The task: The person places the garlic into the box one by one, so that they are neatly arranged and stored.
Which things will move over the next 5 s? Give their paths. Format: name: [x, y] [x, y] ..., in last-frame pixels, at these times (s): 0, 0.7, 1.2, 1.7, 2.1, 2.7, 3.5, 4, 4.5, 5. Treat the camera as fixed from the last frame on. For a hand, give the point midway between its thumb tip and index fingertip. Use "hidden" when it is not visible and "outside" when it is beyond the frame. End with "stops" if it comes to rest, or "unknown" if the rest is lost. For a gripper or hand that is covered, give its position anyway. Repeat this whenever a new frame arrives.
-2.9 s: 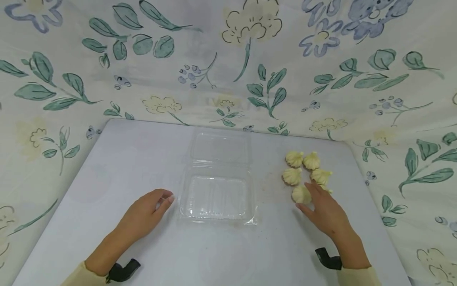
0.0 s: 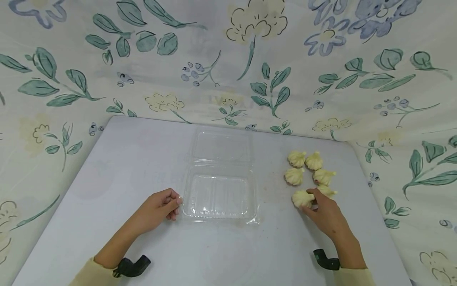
white garlic bulb: [302, 199] [301, 197] [291, 190] [269, 185] [250, 185] [217, 188] [204, 185] [203, 184] stops
right hand: [300, 201] [298, 199] [289, 194] [266, 187] [248, 187] [214, 189] [202, 185] [200, 184] [201, 190] [202, 187]

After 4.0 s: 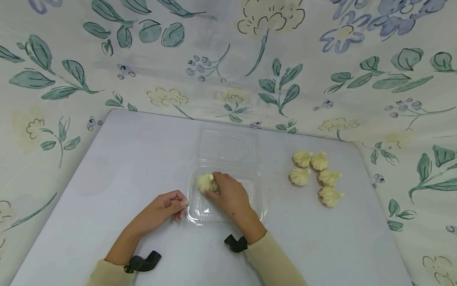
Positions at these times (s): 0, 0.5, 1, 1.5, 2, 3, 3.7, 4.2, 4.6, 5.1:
right hand: [204, 185] [205, 190] [207, 187] [208, 186] [212, 190] [250, 191] [289, 189] [317, 184] [326, 187] [328, 190]

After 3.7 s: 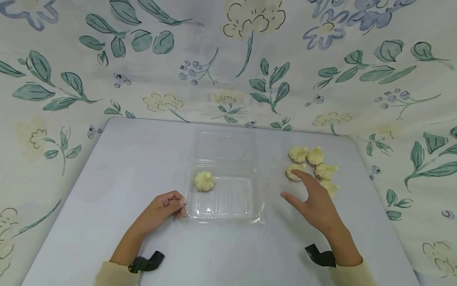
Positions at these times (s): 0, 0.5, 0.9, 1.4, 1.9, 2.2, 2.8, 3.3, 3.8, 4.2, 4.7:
right hand: [283, 184] [311, 178] [320, 181] [323, 184] [322, 187] stops

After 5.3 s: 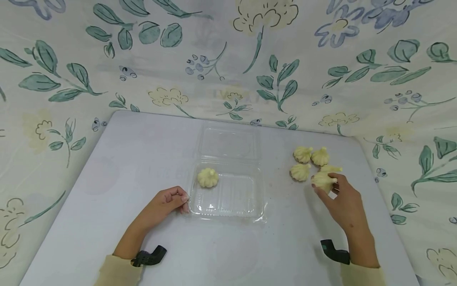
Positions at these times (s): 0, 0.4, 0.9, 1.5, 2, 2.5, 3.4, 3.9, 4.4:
white garlic bulb: [323, 182] [304, 180] [273, 182] [233, 193] [212, 196] [205, 199] stops
right hand: [318, 182] [298, 180] [268, 184] [228, 195] [207, 197] [199, 200] stops

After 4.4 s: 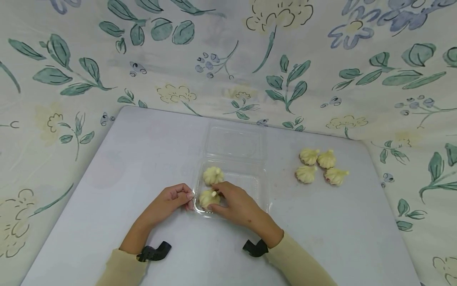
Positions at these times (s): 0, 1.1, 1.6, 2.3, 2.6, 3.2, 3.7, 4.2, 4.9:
right hand: [206, 199] [210, 199] [219, 197] [249, 190] [262, 187] [291, 177] [309, 172] [306, 173] [300, 176]

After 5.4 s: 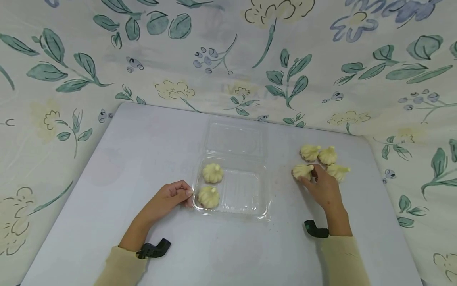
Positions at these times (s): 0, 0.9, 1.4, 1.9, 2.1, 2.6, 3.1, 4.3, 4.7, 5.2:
white garlic bulb: [302, 172] [302, 172] [302, 173] [302, 174] [302, 175] [302, 173] [297, 171] [266, 179] [246, 184] [237, 179]
right hand: [300, 173] [300, 174] [299, 174] [300, 175] [300, 175] [299, 175] [294, 172] [264, 179] [244, 183] [235, 179]

